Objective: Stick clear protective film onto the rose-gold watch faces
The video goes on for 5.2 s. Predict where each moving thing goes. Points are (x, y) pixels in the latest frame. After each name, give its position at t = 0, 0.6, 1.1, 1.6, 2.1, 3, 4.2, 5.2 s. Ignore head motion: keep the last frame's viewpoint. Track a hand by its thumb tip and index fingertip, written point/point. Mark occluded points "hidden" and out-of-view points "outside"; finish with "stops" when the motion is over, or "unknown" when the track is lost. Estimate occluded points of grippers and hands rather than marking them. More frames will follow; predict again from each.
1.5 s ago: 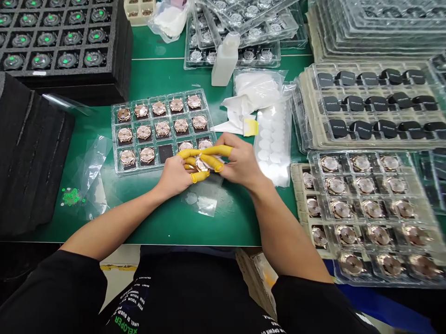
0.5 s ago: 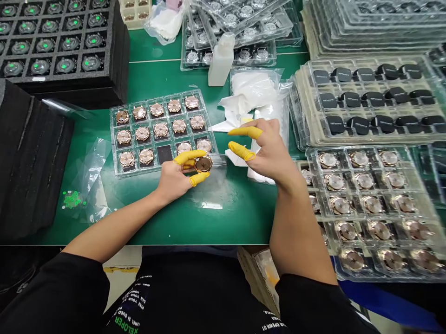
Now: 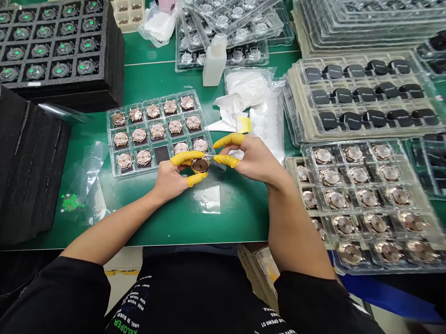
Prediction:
rose-gold watch case: (200, 165) (198, 163) (199, 164) (199, 165) (200, 164) (200, 164) (201, 168) (169, 150)
clear protective film sheet: (207, 190) (207, 193) (205, 195) (204, 196) (205, 197) (206, 194) (201, 199) (198, 203)
left hand: (205, 177)/(203, 157) (205, 174)/(200, 153) (205, 178)/(203, 155) (205, 178)/(203, 155) (206, 177)/(203, 155) (205, 176)/(202, 154) (205, 181)/(205, 161) (209, 184)/(206, 174)
right hand: (214, 159)/(213, 150) (217, 152)/(221, 154) (197, 165)/(202, 163) (198, 164)/(203, 162) (199, 162)/(203, 161) (212, 144)/(218, 152) (195, 177)/(199, 149) (169, 151)/(170, 147)

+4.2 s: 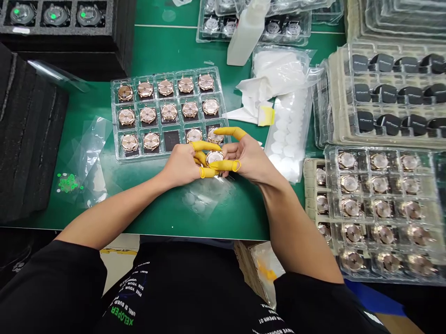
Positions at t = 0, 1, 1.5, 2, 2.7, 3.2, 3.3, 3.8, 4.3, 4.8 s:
rose-gold watch case: (215, 160) (180, 135) (176, 137) (171, 140) stops
rose-gold watch case: (151, 141) (151, 141) (166, 139) (187, 136) (214, 154) (211, 155) (213, 152) stops
small white wiping cloth: (253, 151) (253, 151) (253, 151) (254, 151) (255, 150) (227, 165) (229, 169) (230, 169) (231, 163) (249, 136)
clear protective film sheet: (210, 192) (205, 196) hidden hidden (215, 188) (213, 192) (214, 192) (213, 193) (215, 192) (218, 183)
left hand: (217, 174)/(218, 152) (221, 177)/(218, 167) unknown
right hand: (210, 169)/(215, 137) (181, 135)/(182, 131) (159, 143)/(153, 139) (179, 139)/(183, 124) (237, 146)/(244, 142) (218, 154)/(215, 153) (218, 155)/(217, 153) (218, 152)/(216, 151) (217, 151)/(214, 150) (241, 139)/(241, 126)

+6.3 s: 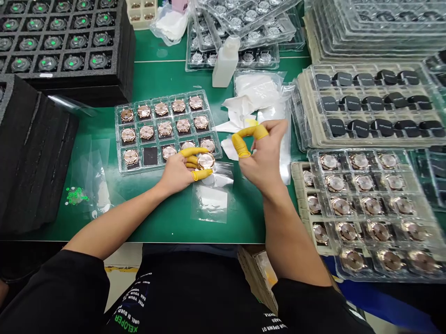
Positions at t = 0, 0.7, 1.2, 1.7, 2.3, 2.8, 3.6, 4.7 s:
clear protective film sheet: (213, 195) (212, 200) (212, 200) (212, 200) (212, 196) (208, 194) (209, 192) (204, 197)
right hand: (230, 139)/(233, 139) (208, 160)/(208, 160) (207, 156)/(209, 158) (209, 157)/(209, 158) (257, 125)/(253, 140) (198, 170)/(204, 164) (203, 162)/(206, 162) (206, 166)/(208, 157)

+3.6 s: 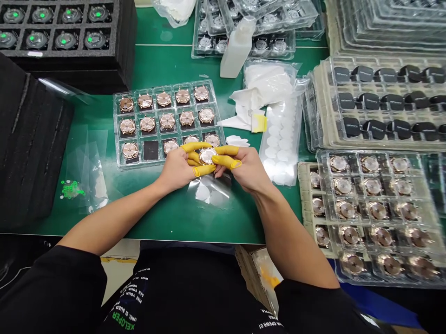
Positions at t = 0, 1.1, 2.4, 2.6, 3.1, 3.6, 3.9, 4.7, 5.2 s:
rose-gold watch case: (208, 156) (208, 156) hidden hidden hidden (150, 150) stops
rose-gold watch case: (130, 150) (130, 150) (130, 150) (142, 151) (175, 154) (214, 157) stops
small white wiping cloth: (238, 141) (238, 141) (238, 141) (238, 141) (238, 141) (238, 141) (244, 114) (261, 44) (249, 28)
clear protective film sheet: (211, 190) (206, 196) (211, 189) (211, 189) (215, 187) (211, 200) (211, 201) (209, 193) (207, 188)
right hand: (208, 159)/(210, 159) (211, 163)/(212, 153) (141, 143)/(137, 145) (125, 152)/(125, 150) (123, 159)/(121, 151) (207, 153)/(217, 130) (204, 154)/(214, 139) (257, 40)/(263, 30) (245, 32)/(261, 23)

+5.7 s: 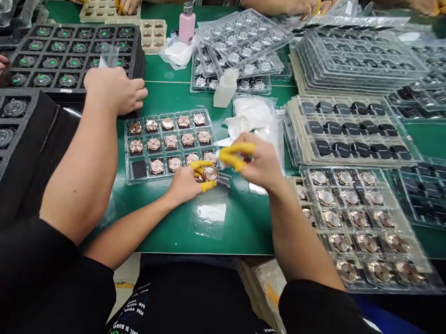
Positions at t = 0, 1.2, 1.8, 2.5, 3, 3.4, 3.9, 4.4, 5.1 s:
small white wiping cloth: (222, 156) (218, 173) (239, 161) stops
clear protective film sheet: (211, 206) (217, 208) (224, 208) (218, 202) (219, 198) (218, 205) (217, 206) (216, 206) (213, 209)
right hand: (220, 151)/(220, 150) (216, 168)/(214, 168) (227, 176)/(226, 160) (229, 173)/(230, 173) (223, 169)/(224, 168) (219, 176)/(217, 172) (217, 175)/(215, 172) (221, 169)/(222, 166) (207, 179)/(212, 176)

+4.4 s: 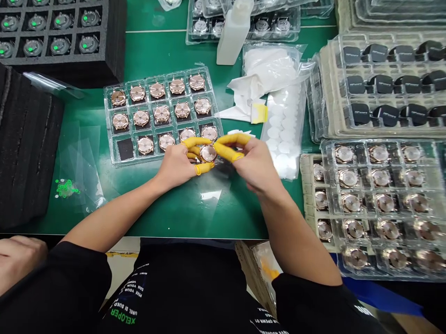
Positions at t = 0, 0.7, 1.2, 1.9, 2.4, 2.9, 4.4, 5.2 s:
rose-gold watch case: (208, 153) (209, 153) (208, 155) (124, 149) stops
rose-gold watch case: (203, 107) (203, 107) (203, 107) (203, 107) (200, 108) (218, 101) (201, 154) (201, 153)
small white wiping cloth: (240, 135) (240, 135) (240, 135) (240, 135) hidden hidden (217, 156) (215, 155)
left hand: (211, 168)/(211, 144) (212, 169)/(211, 145) (213, 168)/(212, 142) (202, 152)/(207, 145) (213, 160)/(211, 145) (214, 161)/(211, 144) (210, 167)/(208, 143) (210, 167)/(207, 142)
right hand: (217, 146)/(220, 143) (199, 159)/(208, 156) (211, 143)/(214, 144) (125, 137)/(121, 137) (200, 112)/(204, 104) (202, 108)/(211, 100) (209, 152)/(205, 151) (204, 151)/(202, 150)

